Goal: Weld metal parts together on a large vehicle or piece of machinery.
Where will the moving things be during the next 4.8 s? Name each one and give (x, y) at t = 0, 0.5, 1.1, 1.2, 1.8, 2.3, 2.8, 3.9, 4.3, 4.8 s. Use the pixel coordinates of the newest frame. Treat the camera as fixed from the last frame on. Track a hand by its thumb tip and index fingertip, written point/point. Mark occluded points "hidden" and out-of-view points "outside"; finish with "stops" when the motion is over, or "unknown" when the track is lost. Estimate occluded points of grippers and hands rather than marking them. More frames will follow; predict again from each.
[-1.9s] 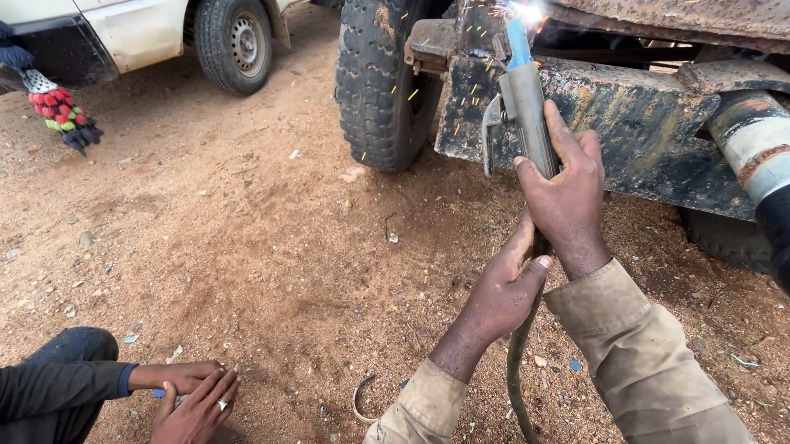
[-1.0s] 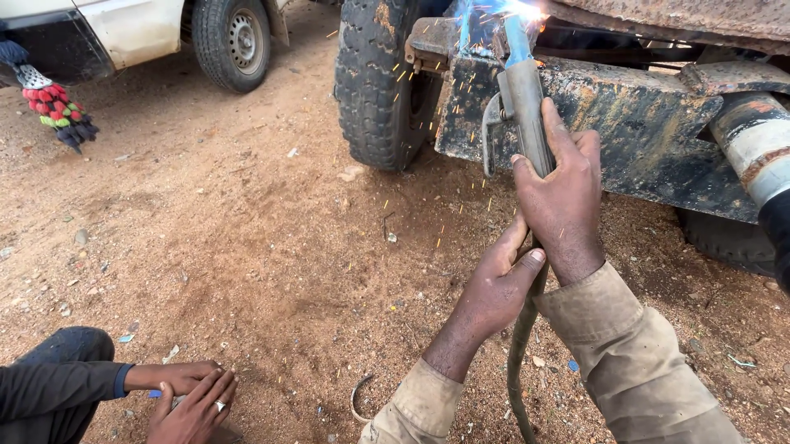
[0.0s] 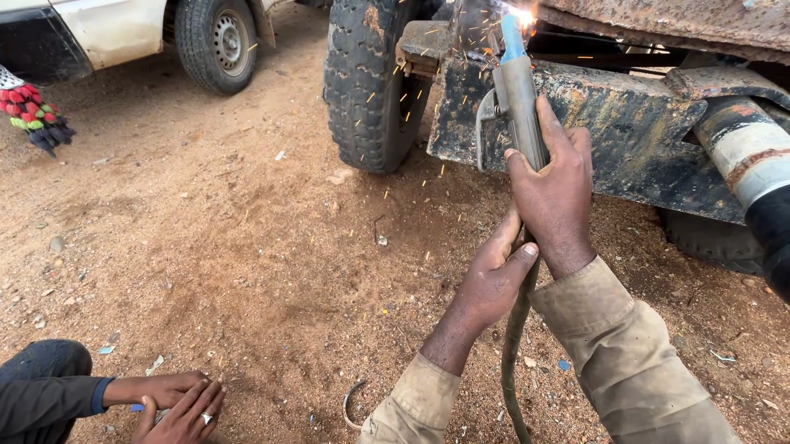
grey and blue electrode holder with cable: (517, 101) (524, 96) (536, 95) (538, 99) (529, 246) (516, 228) (596, 153) (570, 120) (575, 120) (577, 120)
short welding rod stub: hidden hidden hidden hidden (512, 156) (536, 147) (634, 77) (609, 48) (614, 47) hidden
left hand: (533, 248)/(519, 191) (539, 245)/(526, 187) (549, 249)/(534, 182) (549, 246)/(534, 183) (544, 326)/(543, 288) (525, 300)/(501, 286) (586, 220)/(543, 190) (559, 180)/(523, 147) (563, 180)/(532, 157) (565, 180)/(534, 153)
right hand: (512, 156)/(545, 99) (516, 152)/(550, 98) (526, 148)/(559, 96) (529, 153)/(560, 101) (527, 288)/(547, 252) (675, 379)/(676, 346) (780, 356)/(783, 312) (727, 377)/(728, 342) (728, 385)/(728, 351) (707, 378)/(709, 351)

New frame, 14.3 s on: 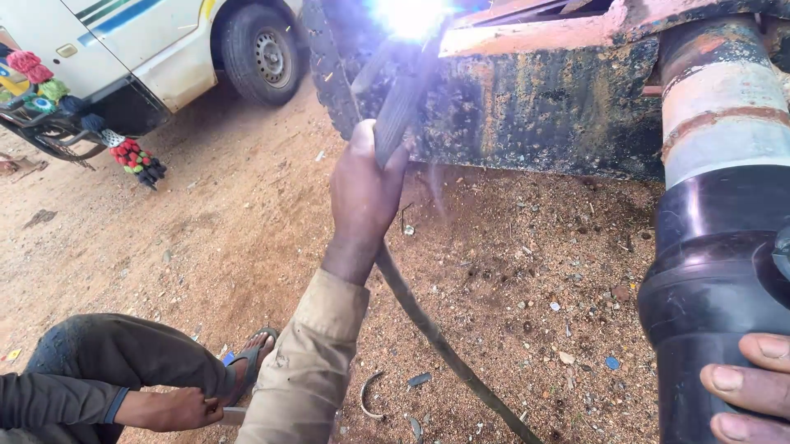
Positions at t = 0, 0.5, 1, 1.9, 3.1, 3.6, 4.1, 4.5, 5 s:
grey and blue electrode holder with cable: (405, 89) (415, 316) (473, 381) (494, 419) (556, 373) (486, 369) (514, 385) (530, 395) (486, 415)
long light grey welding rod: hidden hidden hidden hidden hidden outside (407, 402) (427, 400) (380, 328)
left hand: (405, 148)/(373, 127) (414, 369)/(417, 368) (222, 425)/(234, 419) outside outside outside/(242, 443) (413, 390)/(428, 374) (432, 387)/(448, 376) (373, 319)/(374, 314)

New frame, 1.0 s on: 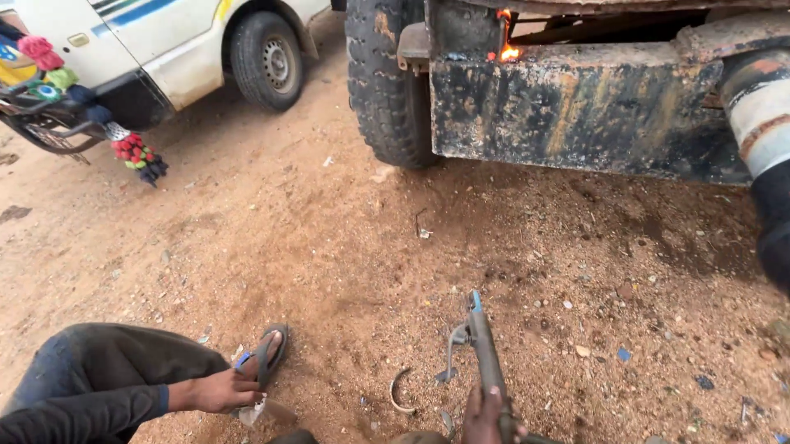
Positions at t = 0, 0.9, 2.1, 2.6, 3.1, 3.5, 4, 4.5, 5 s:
grey and blue electrode holder with cable: (484, 349) (528, 363) (553, 339) (514, 324) (539, 336) (553, 343) (524, 358) (514, 356) (510, 356)
long light grey welding rod: hidden hidden hidden (259, 434) (438, 363) (453, 363) (414, 296) (399, 295) (398, 301)
left hand: (243, 406)/(256, 399) (209, 432)/(224, 424) outside (290, 416)/(292, 406) (445, 351)/(456, 337) (457, 351)/(470, 340) (406, 288)/(408, 283) (396, 291)/(397, 279) (391, 297)/(392, 285)
right hand: (493, 406)/(505, 393) (497, 406)/(541, 383) (545, 372)/(570, 381) (503, 364)/(523, 343) (529, 381)/(558, 356) (542, 393)/(574, 365) (527, 429)/(552, 365) (515, 426)/(541, 353) (511, 426)/(537, 354)

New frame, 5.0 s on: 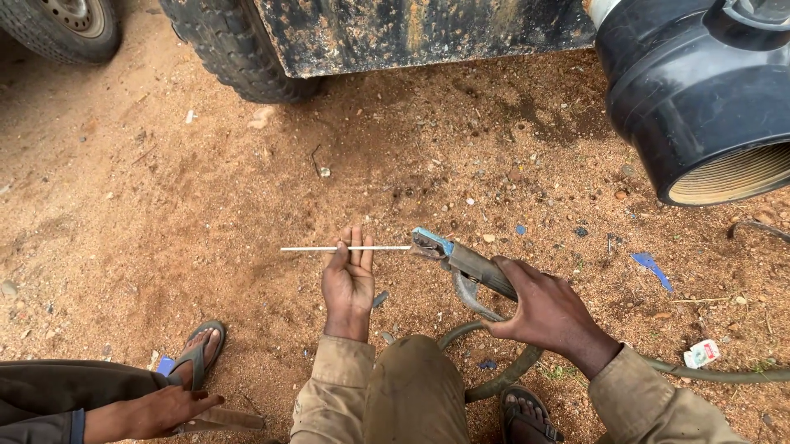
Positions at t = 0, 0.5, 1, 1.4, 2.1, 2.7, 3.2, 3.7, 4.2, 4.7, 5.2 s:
grey and blue electrode holder with cable: (472, 268) (471, 263) (546, 172) (599, 121) (542, 81) (543, 81) (535, 74) (537, 70) (533, 70) (531, 69) (526, 67)
long light grey welding rod: (348, 248) (353, 247) (399, 42) outside outside outside outside outside outside stops
left hand: (340, 247)/(338, 234) (348, 247)/(350, 236) (484, 253)/(502, 219) (525, 215)/(533, 183) (481, 134)/(498, 127) (487, 133)/(500, 125) (476, 133)/(494, 125) (474, 130)/(496, 123) (475, 130)/(493, 124) (473, 129)/(493, 120) (467, 126)/(490, 119)
right hand: (487, 330)/(496, 257) (482, 333)/(494, 258) (517, 252)/(562, 163) (528, 204)/(609, 109) (474, 140)/(557, 59) (468, 151)/(569, 66) (464, 148)/(560, 60) (464, 147)/(563, 53) (464, 145)/(558, 57) (462, 144)/(557, 59) (458, 142)/(555, 56)

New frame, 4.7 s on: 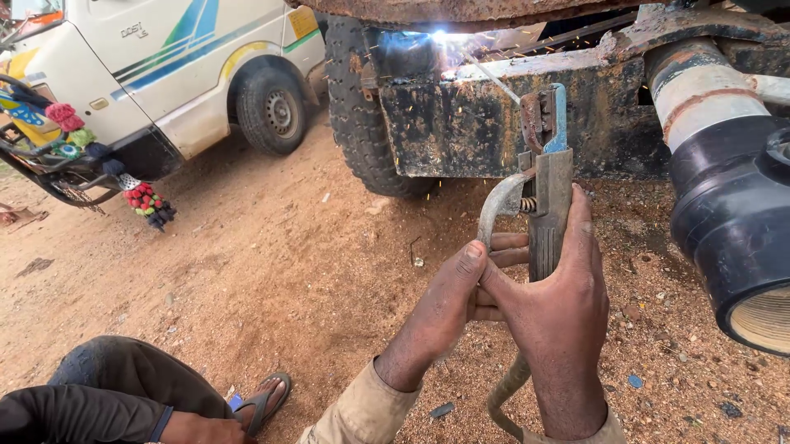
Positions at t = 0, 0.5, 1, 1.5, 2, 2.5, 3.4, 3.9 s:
grey and blue electrode holder with cable: (548, 197) (544, 195) (543, 194) (541, 190) (539, 188) (539, 184) stops
left hand: (470, 241)/(517, 239) (468, 238)/(515, 237) (467, 237)/(514, 236) (466, 232)/(513, 233) (464, 228)/(510, 228) (465, 226)/(511, 228) (466, 221)/(510, 223) (466, 218)/(509, 219)
right hand: (471, 254)/(582, 192) (469, 251)/(580, 190) (465, 252)/(572, 184) (465, 247)/(572, 179) (463, 243)/(566, 173) (463, 241)/(570, 174) (465, 234)/(566, 168) (468, 230)/(567, 165)

